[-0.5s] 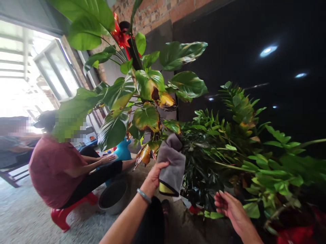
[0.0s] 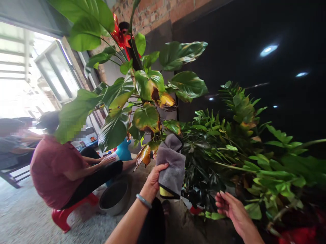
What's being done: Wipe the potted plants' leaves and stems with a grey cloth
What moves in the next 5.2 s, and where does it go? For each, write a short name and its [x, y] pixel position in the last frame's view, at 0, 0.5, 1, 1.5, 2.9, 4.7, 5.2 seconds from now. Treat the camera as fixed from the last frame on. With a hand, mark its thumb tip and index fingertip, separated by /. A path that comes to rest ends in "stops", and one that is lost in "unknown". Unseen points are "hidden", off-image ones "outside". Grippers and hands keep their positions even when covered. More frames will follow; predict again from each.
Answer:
grey cloth with yellow underside: [171, 167] [179, 189] [185, 169] [191, 170] [200, 205] [189, 183] [183, 186]
left hand: [168, 166]/[170, 164] [175, 185]/[178, 181] [181, 170]/[183, 164] [187, 173]/[189, 164] [197, 207]/[199, 195] [188, 188]/[187, 179] [179, 189]/[181, 178]

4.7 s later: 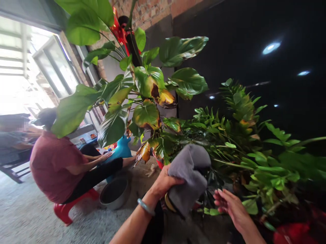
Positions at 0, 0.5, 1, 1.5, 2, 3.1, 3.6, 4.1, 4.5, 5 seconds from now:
grey cloth with yellow underside: [187, 178] [181, 181] [177, 186] [176, 189] [176, 203] [177, 189] [182, 196] [191, 199] [188, 177] [192, 180]
left hand: [186, 184]/[186, 175] [177, 184]/[179, 174] [171, 187]/[174, 179] [170, 190]/[172, 182] [173, 191]/[173, 190] [174, 182]/[175, 178] [179, 187]/[178, 182] [187, 192]/[190, 182] [184, 178]/[184, 171] [186, 184]/[187, 175]

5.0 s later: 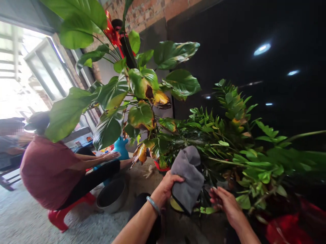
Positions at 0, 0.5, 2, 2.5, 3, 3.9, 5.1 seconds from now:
grey cloth with yellow underside: [187, 179] [189, 171] [195, 176] [196, 179] [200, 185] [195, 196] [191, 192]
left hand: [182, 183]/[183, 174] [186, 178]/[186, 169] [193, 184]/[192, 173] [194, 187]/[192, 175] [198, 195]/[197, 183] [191, 204]/[193, 192] [187, 199]/[188, 187]

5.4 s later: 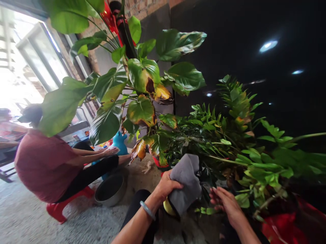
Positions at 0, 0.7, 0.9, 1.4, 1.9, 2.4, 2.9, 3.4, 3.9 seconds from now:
grey cloth with yellow underside: [184, 184] [188, 199] [187, 191] [193, 198] [194, 196] [197, 204] [197, 203] [201, 210] [204, 205]
left hand: [183, 188]/[183, 178] [184, 204]/[186, 194] [185, 196]/[185, 183] [192, 202]/[193, 188] [193, 202]/[193, 190] [195, 210]/[197, 195] [195, 204]/[198, 189] [198, 218]/[199, 203] [198, 219]/[198, 204]

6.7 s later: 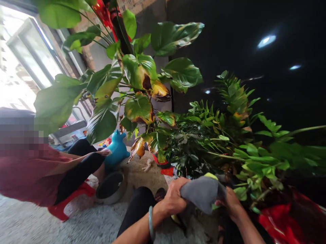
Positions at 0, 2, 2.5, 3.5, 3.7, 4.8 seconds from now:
grey cloth with yellow underside: [200, 196] [194, 195] [189, 185] [190, 173] [193, 176] [189, 158]
left hand: [191, 196]/[194, 186] [185, 200]/[187, 192] [184, 190]/[186, 182] [186, 179]/[185, 171] [185, 185]/[184, 174] [186, 165]/[182, 156]

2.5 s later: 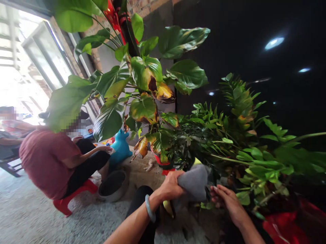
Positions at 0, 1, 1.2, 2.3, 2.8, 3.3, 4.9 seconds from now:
grey cloth with yellow underside: [192, 185] [192, 174] [196, 177] [192, 158] [204, 153] [195, 188] [185, 189]
left hand: [187, 190]/[188, 182] [189, 180]/[187, 171] [188, 185]/[187, 174] [189, 166]/[185, 156] [201, 160]/[196, 151] [187, 196]/[183, 186] [181, 193]/[178, 183]
right hand: [212, 188]/[212, 190] [212, 187]/[211, 189] [213, 187]/[210, 189] [212, 187]/[211, 189] [212, 186]/[210, 188] [212, 189]/[212, 192] [203, 186]/[205, 188]

